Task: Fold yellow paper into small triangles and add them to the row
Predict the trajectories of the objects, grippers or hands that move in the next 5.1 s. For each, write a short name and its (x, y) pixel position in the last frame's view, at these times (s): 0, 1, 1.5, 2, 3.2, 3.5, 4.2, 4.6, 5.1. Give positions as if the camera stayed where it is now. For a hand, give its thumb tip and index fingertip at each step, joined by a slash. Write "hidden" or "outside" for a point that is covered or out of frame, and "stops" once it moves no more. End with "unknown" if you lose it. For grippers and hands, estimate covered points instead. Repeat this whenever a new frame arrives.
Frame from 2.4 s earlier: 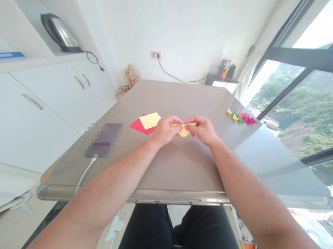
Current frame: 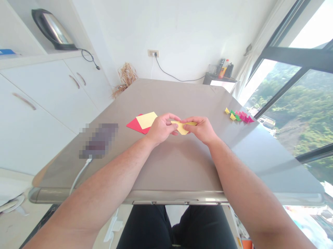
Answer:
left hand: (180, 126)/(181, 122) (178, 124)/(178, 121) (177, 123)/(176, 122) (175, 121)/(172, 120) (181, 123)/(178, 126) (182, 124)/(179, 128) (184, 124)/(178, 130) (181, 126)/(177, 129) (179, 127)/(177, 127)

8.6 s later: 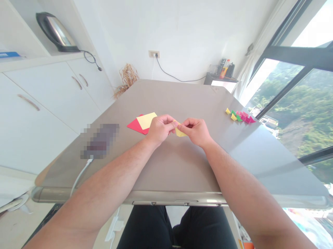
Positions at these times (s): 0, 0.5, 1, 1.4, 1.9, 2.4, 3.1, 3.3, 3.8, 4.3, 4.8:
folded yellow paper: (180, 131) (180, 131) (178, 127) (175, 125) (175, 124) (175, 123) (178, 129) (177, 125) (175, 120) (179, 127) (180, 127)
left hand: (179, 123)/(176, 126) (179, 122)/(176, 128) (178, 122)/(172, 128) (179, 123)/(177, 126) (174, 119)/(169, 124) (170, 116)/(167, 120) (180, 123)/(177, 124) (178, 122)/(172, 127) (180, 124)/(180, 124) (176, 121)/(174, 116) (178, 123)/(177, 122)
right hand: (178, 126)/(183, 131) (178, 126)/(183, 130) (179, 126)/(183, 131) (180, 127)/(184, 131) (182, 125)/(186, 128) (183, 125)/(186, 128) (181, 127)/(185, 131) (182, 126)/(184, 130) (176, 122)/(177, 118) (183, 124)/(182, 124) (184, 126)/(182, 124)

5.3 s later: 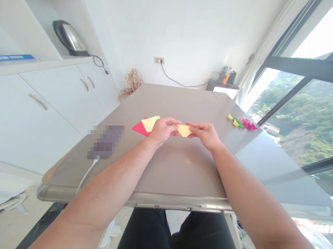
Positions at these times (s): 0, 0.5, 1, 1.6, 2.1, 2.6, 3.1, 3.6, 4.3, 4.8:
left hand: (180, 127)/(181, 124) (179, 127)/(179, 126) (179, 128)/(178, 127) (182, 127)/(177, 125) (184, 129)/(183, 129) stops
right hand: (189, 128)/(185, 124) (191, 130)/(188, 126) (191, 130)/(188, 128) (191, 132)/(186, 130) (187, 127)/(187, 130) (185, 131)/(187, 131) (187, 129)/(186, 129) (186, 132)/(185, 131) stops

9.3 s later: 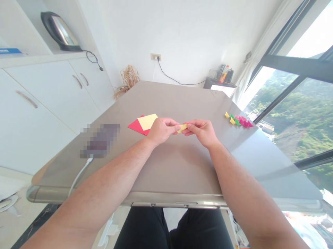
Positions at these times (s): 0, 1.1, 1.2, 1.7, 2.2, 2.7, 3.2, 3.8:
folded yellow paper: (182, 128) (183, 129) (183, 130) (181, 132) (181, 131) (177, 124) (177, 123) (176, 127)
left hand: (182, 127)/(180, 127) (183, 129)/(181, 130) (183, 128)/(181, 130) (181, 128)/(180, 130) (181, 126)/(180, 127) (174, 118)/(173, 121) (170, 117)/(169, 119) (173, 119)/(172, 123)

